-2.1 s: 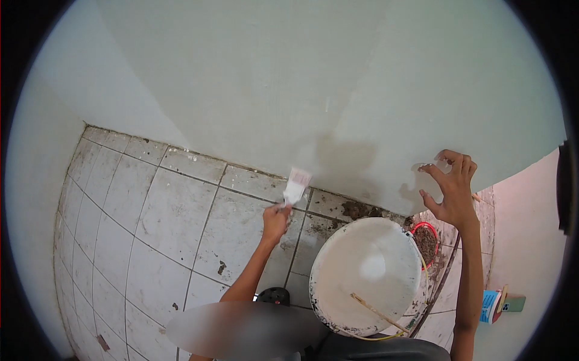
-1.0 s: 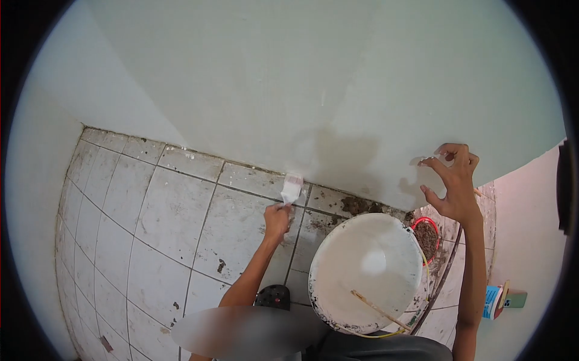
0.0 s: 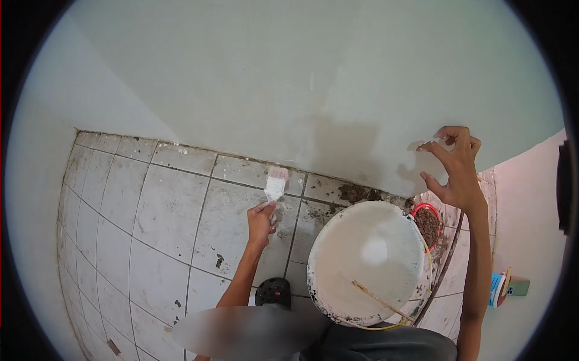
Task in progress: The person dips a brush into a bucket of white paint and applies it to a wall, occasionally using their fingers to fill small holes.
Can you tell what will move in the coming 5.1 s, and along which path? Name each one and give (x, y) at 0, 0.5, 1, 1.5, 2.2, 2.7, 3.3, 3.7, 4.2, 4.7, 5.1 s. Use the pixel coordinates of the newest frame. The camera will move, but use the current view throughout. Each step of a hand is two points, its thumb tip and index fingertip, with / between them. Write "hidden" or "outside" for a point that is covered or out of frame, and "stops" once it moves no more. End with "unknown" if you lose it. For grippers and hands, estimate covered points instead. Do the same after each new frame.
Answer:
paint-covered brush with blue handle: (274, 189) (280, 171) (291, 147) (287, 181) (290, 162) (255, 56) (303, 88) (291, 157) hidden hidden hidden
left hand: (274, 203)/(277, 207) (279, 185)/(284, 189) (289, 163)/(297, 169) (286, 193)/(290, 200) (288, 180)/(293, 184) (252, 109)/(270, 109) (293, 125)/(307, 130) (286, 178)/(288, 185) unknown
right hand: (429, 178)/(427, 151) (429, 178)/(427, 151) (431, 178)/(429, 152) (432, 179)/(431, 154) (433, 182)/(431, 156) (432, 181)/(429, 156) (431, 180)/(432, 157) (435, 181)/(436, 157) (469, 130)/(478, 106) (460, 122)/(467, 83) (461, 122)/(466, 85)

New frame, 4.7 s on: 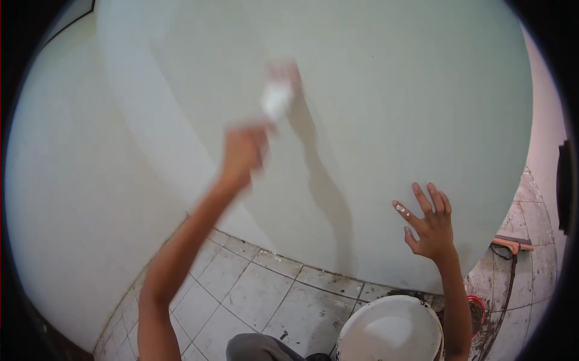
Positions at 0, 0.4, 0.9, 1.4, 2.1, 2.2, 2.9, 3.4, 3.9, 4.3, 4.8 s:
paint-covered brush with blue handle: (276, 101) (281, 120) (301, 163) (351, 265) (378, 318) (378, 321) (394, 327) (393, 311) (393, 310) (383, 315) (366, 316)
left hand: (256, 120)/(265, 119) (265, 128)/(272, 140) (282, 186)/(291, 192) (338, 283)/(347, 290) (377, 325)/(376, 335) (379, 331)/(379, 344) outside outside outside (383, 329)/(380, 313) (363, 324)/(364, 325)
right hand: (414, 226)/(397, 206) (414, 226)/(397, 207) (416, 222)/(399, 207) (426, 275)/(422, 275) (365, 341)/(365, 336) (375, 339)/(376, 333) (401, 332)/(407, 323) (405, 313)/(413, 303) (400, 318)/(409, 308) (390, 323)/(394, 313) (372, 314)/(375, 308)

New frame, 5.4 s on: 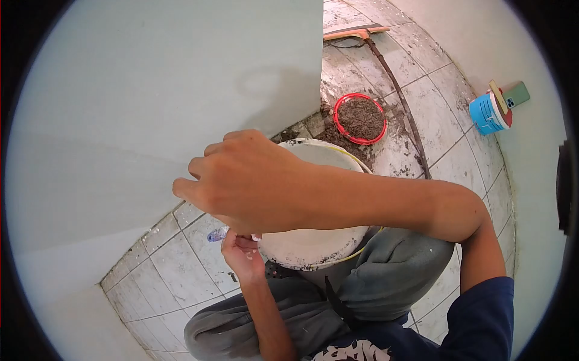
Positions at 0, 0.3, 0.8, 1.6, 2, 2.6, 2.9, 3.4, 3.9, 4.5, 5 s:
paint-covered brush with blue handle: (232, 235) (244, 230) (239, 222) (254, 230) (250, 225) (240, 238) (180, 264) (163, 242) hidden hidden hidden
left hand: (234, 225)/(240, 220) (227, 231)/(233, 235) (218, 232)/(230, 239) (223, 230)/(234, 238) (231, 219)/(236, 224) (240, 239)/(237, 237) (169, 271)/(166, 270) (126, 269)/(136, 262) unknown
right hand: (227, 200)/(218, 191) (219, 189)/(214, 182) (204, 167)/(193, 161) (206, 160)/(190, 154) (184, 157)/(165, 152) (144, 154)/(119, 156) outside unknown

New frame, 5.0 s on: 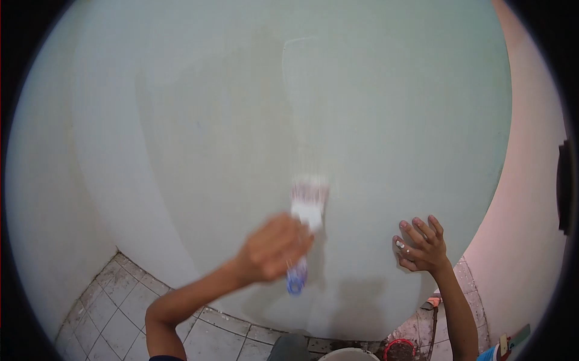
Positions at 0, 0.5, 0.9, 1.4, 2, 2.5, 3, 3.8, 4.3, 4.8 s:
paint-covered brush with blue handle: (306, 221) (289, 54) (310, 280) (300, 124) (298, 67) (308, 289) (301, 188) (301, 195) (282, 88) (297, 195)
left hand: (302, 244)/(309, 238) (301, 51)/(309, 44) (306, 290)/(312, 287) (292, 139)/(303, 130) (297, 71)/(300, 68) (301, 299)/(308, 296) (293, 207)/(300, 203) (295, 213)/(302, 209) (278, 90)/(284, 89) (282, 204)/(293, 202)

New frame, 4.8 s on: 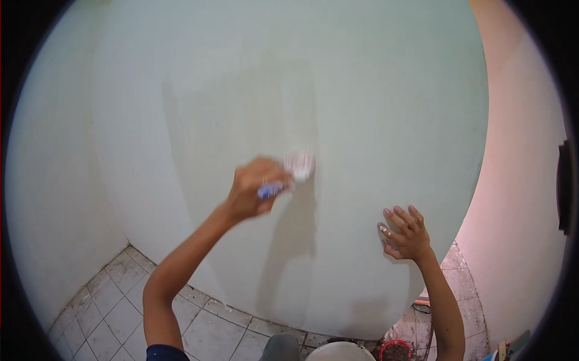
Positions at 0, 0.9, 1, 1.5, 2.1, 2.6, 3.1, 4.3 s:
paint-covered brush with blue handle: (289, 177) (285, 62) (300, 105) (289, 174) (291, 244) (288, 194) (256, 69) (305, 268)
left hand: (278, 184)/(286, 181) (287, 71)/(290, 66) (290, 115)/(299, 113) (289, 176)/(288, 174) (277, 247)/(291, 246) (278, 206)/(287, 206) (260, 69)/(260, 68) (301, 270)/(304, 269)

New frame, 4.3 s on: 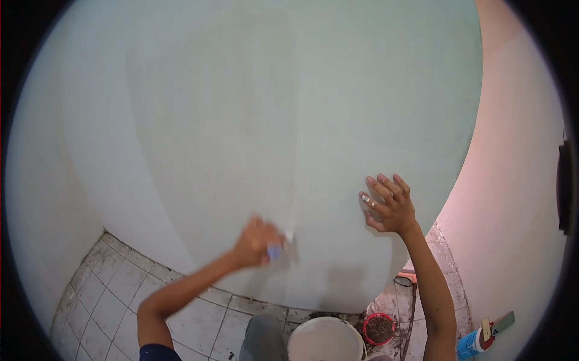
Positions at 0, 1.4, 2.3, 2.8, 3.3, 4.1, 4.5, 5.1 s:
paint-covered brush with blue handle: (281, 244) (265, 231) (342, 329) (333, 341) (331, 342) (317, 326) (302, 325) (299, 326)
left hand: (277, 245)/(280, 244) (262, 245)/(264, 244) (336, 338)/(334, 332) (335, 344)/(328, 341) (332, 344)/(327, 341) (318, 320)/(314, 321) (301, 316)/(298, 318) (297, 317)/(294, 319)
right hand: (370, 211)/(364, 197) (361, 261)/(356, 250) (348, 311)/(350, 309) (376, 328)/(382, 323) (363, 329)/(367, 321) (373, 329)/(377, 324) stops

